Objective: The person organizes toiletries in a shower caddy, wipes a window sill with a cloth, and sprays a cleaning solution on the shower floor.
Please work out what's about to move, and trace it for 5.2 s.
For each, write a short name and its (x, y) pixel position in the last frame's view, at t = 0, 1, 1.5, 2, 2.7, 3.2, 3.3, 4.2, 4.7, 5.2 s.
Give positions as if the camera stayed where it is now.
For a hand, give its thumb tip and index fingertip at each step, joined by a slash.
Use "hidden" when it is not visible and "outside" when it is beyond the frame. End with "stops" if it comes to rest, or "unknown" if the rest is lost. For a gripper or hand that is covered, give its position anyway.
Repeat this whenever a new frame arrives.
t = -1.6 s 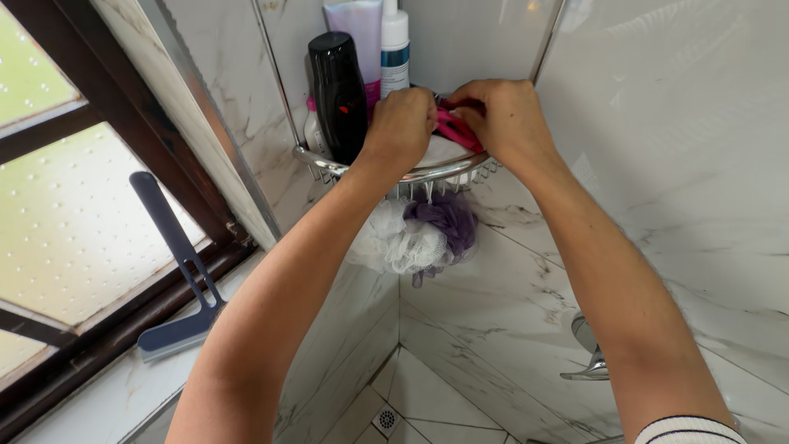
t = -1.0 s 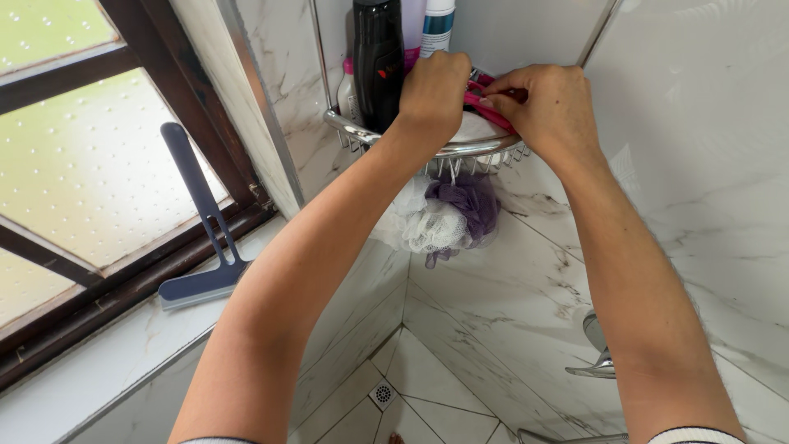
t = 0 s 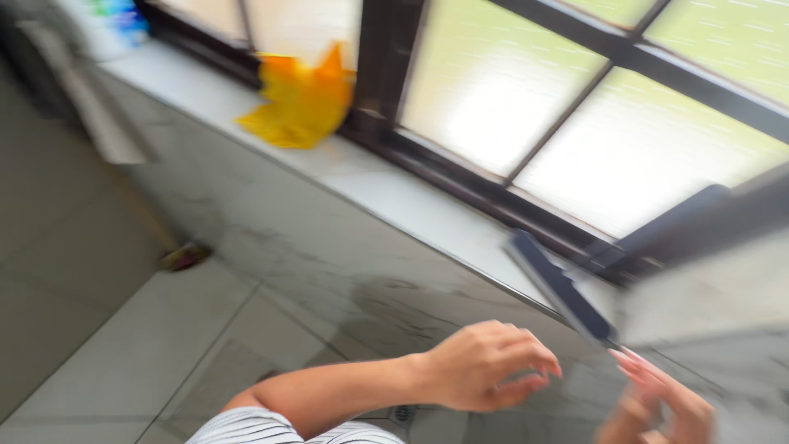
white and blue spray bottle: (108, 22) (108, 22) (108, 22) (108, 22) (108, 22) (108, 22) (108, 22) (168, 78) outside outside
dark-framed frosted window sash: (265, 25) outside outside outside outside outside outside hidden hidden hidden
left hand: (538, 387)/(547, 374) outside outside outside outside (185, 84)/(160, 28) (102, 48)/(74, 8) (141, 151)/(121, 108) outside outside
right hand: (603, 360)/(608, 354) outside outside outside outside (276, 89)/(272, 78) (210, 96)/(206, 87) outside outside outside

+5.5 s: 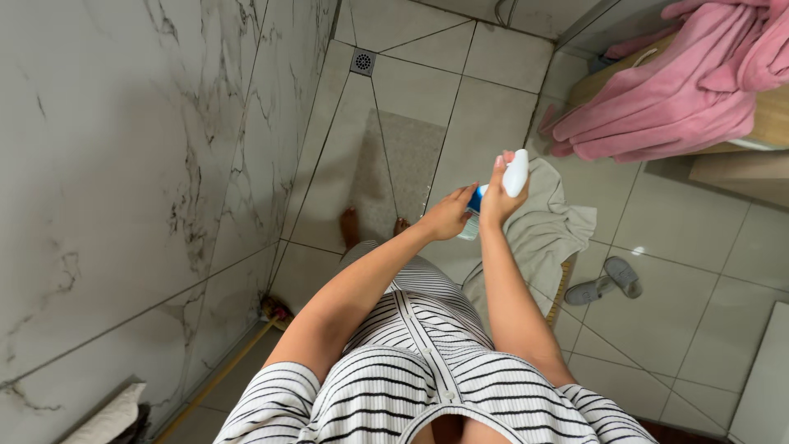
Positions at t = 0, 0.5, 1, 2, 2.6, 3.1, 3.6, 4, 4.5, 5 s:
white and blue spray bottle: (483, 200) (454, 194) (402, 172) (466, 198) (503, 307) (513, 337) (469, 337) (439, 297) (384, 311) (353, 370)
left hand: (469, 217)/(476, 182) (454, 216)/(446, 186) (407, 185)/(400, 181) (402, 211)/(401, 192) (495, 321)/(492, 292) (514, 349)/(512, 333) (472, 350)/(465, 330) (439, 312)/(433, 293) (388, 319)/(386, 297) (364, 367)/(362, 346)
right hand: (502, 160)/(511, 155) (473, 132)/(479, 132) (401, 107)/(413, 121) (503, 147)/(511, 157) (548, 272)/(548, 274) (542, 281)/(537, 289) (476, 279)/(478, 287) (443, 247)/(445, 255) (355, 255)/(376, 253) (297, 340)/(311, 335)

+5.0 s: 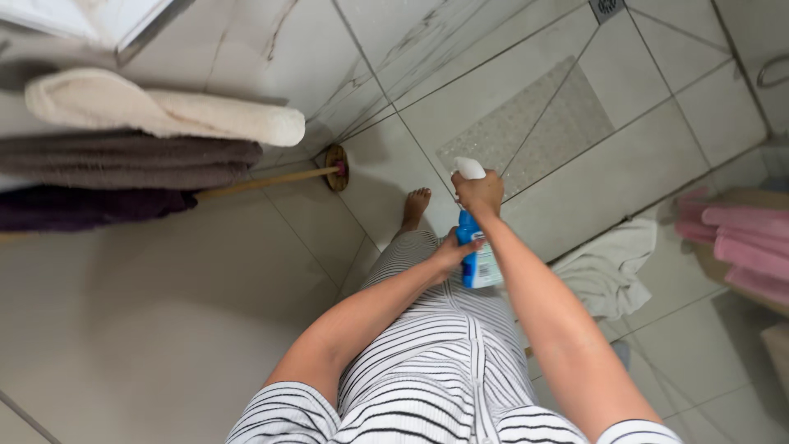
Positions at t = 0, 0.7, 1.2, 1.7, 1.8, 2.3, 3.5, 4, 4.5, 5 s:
white and blue spray bottle: (473, 234) (475, 263) (501, 289) (576, 268) (583, 271) (655, 283) outside outside hidden outside
left hand: (485, 239)/(473, 230) (490, 267)/(477, 262) (510, 294)/(500, 283) (578, 281)/(561, 273) (583, 285)/(565, 273) (629, 306)/(606, 283) outside outside outside outside
right hand: (461, 170)/(470, 179) (438, 230)/(443, 233) (473, 239)/(480, 245) (581, 219)/(582, 225) (592, 217)/(591, 224) (708, 251)/(692, 241) outside unknown

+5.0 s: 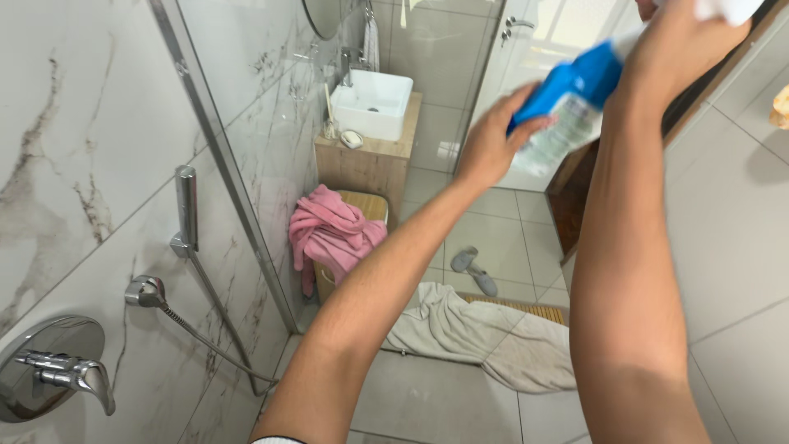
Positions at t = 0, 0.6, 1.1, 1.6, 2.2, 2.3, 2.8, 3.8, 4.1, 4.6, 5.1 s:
white and blue spray bottle: (589, 84) (526, 257) (425, 247) (347, 129) (433, 330) (454, 344) (482, 353) (497, 354) (468, 351) (443, 333) (503, 351)
left hand: (540, 124)/(527, 87) (518, 280)/(509, 261) (441, 272)/(433, 264) (362, 153)/(351, 133) (422, 341)/(415, 331) (438, 357)/(432, 342) (475, 370)/(466, 356) (510, 383)/(501, 370) (451, 364)/(452, 360) (435, 348)/(444, 348) (504, 358)/(493, 357)
right hand: outside (530, 209)/(532, 207) (406, 200)/(417, 190) (329, 71)/(357, 64) (447, 284)/(446, 281) (471, 300)/(468, 298) (492, 307)/(491, 314) (476, 320)/(482, 312) (430, 349)/(427, 331) (412, 342)/(409, 325) (475, 327)/(480, 317)

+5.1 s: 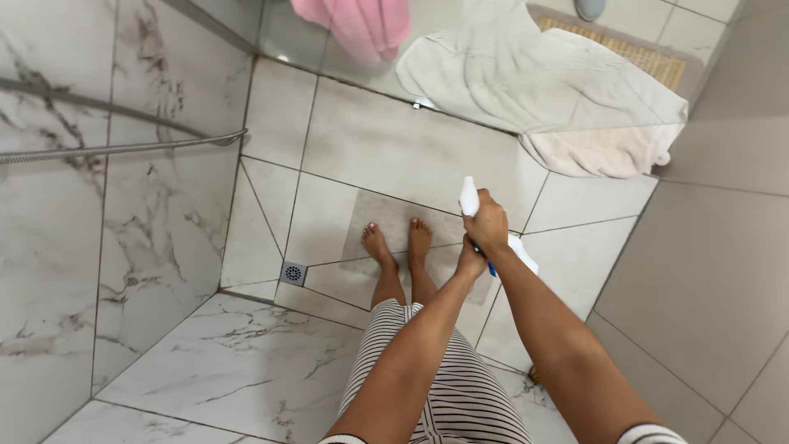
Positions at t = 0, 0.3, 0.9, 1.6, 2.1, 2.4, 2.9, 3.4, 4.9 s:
white and blue spray bottle: (491, 241) (491, 253) outside hidden hidden hidden (212, 380) outside hidden
left hand: (489, 244)/(478, 233) (498, 264)/(485, 237) outside unknown
right hand: (464, 208)/(477, 195) (487, 213)/(500, 213) unknown

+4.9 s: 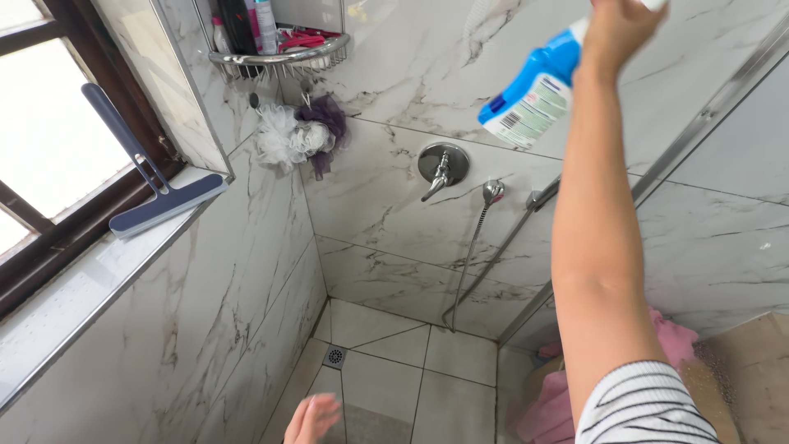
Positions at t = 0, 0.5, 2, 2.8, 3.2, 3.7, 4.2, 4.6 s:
white and blue spray bottle: hidden (482, 241) (494, 289) (541, 283) (523, 316) (396, 285) (262, 395) outside
left hand: (320, 400)/(334, 398) (485, 279)/(458, 230) (495, 312)/(480, 293) (538, 303)/(524, 274) (523, 342)/(510, 313) (410, 304)/(391, 291) (293, 395)/(269, 400) outside

